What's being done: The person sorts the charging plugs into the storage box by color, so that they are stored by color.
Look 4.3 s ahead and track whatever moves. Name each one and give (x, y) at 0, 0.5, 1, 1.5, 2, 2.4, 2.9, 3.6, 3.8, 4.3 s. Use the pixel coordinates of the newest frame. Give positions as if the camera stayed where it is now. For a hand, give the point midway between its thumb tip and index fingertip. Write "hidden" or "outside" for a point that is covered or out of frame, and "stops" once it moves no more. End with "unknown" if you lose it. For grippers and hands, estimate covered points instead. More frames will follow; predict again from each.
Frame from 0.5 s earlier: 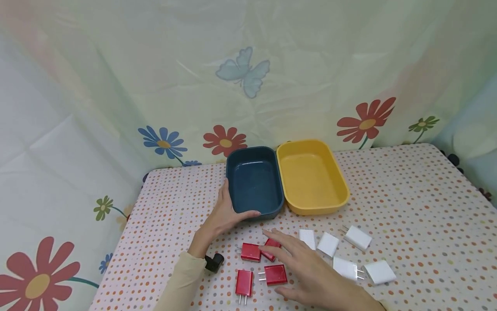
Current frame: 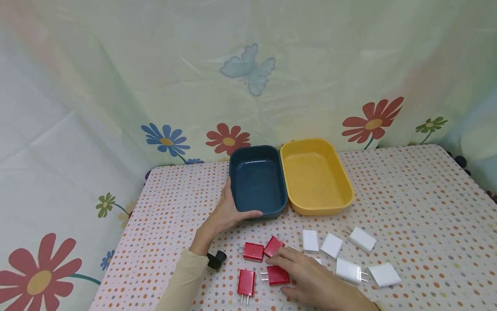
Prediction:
red charging plug: (278, 276) (278, 276) (279, 276) (285, 259) (274, 199) (259, 195) (254, 197) (249, 197) stops
right hand: (284, 279) (285, 282) (286, 282) (290, 264) (280, 203) (267, 197) (262, 199) (257, 198) (256, 198) (255, 194)

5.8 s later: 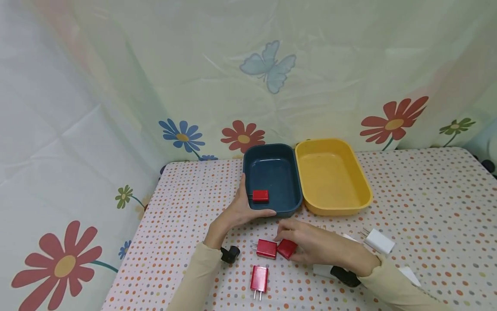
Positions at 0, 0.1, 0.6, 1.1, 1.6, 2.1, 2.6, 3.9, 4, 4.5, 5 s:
red charging plug: (287, 248) (286, 248) (286, 249) (289, 250) (291, 252) (279, 223) (276, 186) (280, 195) stops
right hand: (294, 254) (294, 254) (293, 253) (294, 254) (298, 256) (286, 227) (282, 189) (289, 195) (289, 195) (288, 194) (276, 189)

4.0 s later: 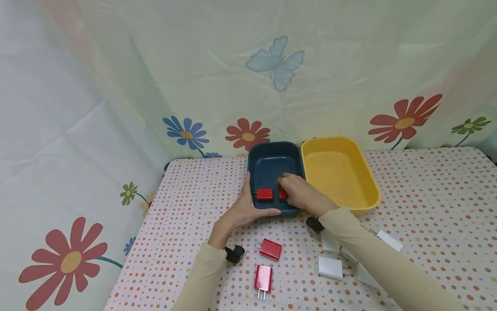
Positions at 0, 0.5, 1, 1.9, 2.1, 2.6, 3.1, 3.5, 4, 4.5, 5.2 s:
red charging plug: (271, 249) (271, 249) (271, 249) (271, 249) (270, 249) (270, 248) (271, 248) (276, 248) (288, 234) (280, 182) (266, 175)
right hand: (294, 194) (293, 193) (281, 189) (270, 238) (272, 248) (275, 250) (278, 250) (281, 252) (291, 238) (283, 187) (272, 175)

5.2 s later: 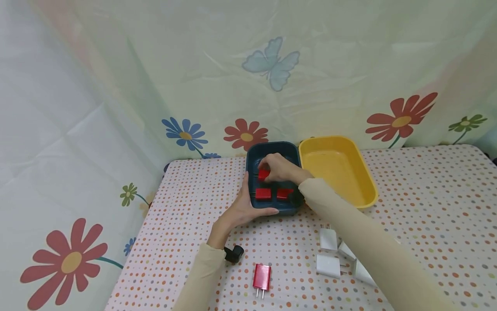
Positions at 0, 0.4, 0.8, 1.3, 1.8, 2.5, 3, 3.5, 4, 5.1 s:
red charging plug: (262, 276) (262, 276) (262, 276) (262, 276) (262, 276) (262, 276) (262, 276) (261, 280) (265, 283) (287, 233)
right hand: (271, 175) (270, 177) (270, 178) (269, 179) (268, 177) (256, 208) (263, 263) (269, 281) (272, 286) (291, 241)

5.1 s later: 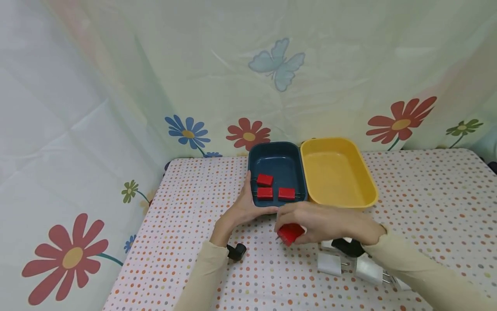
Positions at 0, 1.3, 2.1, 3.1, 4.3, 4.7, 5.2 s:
red charging plug: (290, 232) (281, 172) (285, 181) stops
white charging plug: (328, 244) (328, 244) (328, 244) (328, 244) (319, 237) (318, 238) (324, 237)
right hand: (295, 240) (290, 175) (290, 176) (336, 231) (321, 235) (323, 239) (328, 240)

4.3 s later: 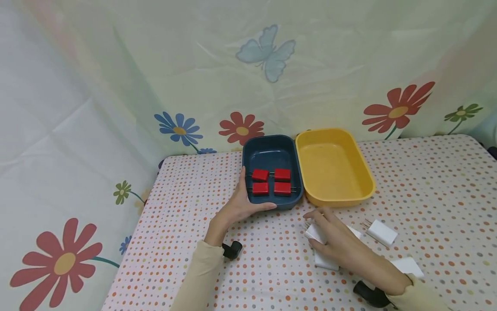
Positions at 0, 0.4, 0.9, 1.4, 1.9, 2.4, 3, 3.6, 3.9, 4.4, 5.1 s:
white charging plug: (315, 233) (315, 234) (321, 232) (339, 187) (322, 181) stops
white charging plug: (326, 260) (326, 260) (326, 260) (326, 260) (326, 260) (326, 260) (326, 260) (326, 260) (325, 258) (324, 258) (327, 242)
right hand: (318, 230) (320, 233) (325, 234) (342, 191) (326, 184) (324, 184) (321, 182) (325, 240) (330, 260) (327, 262) (331, 247)

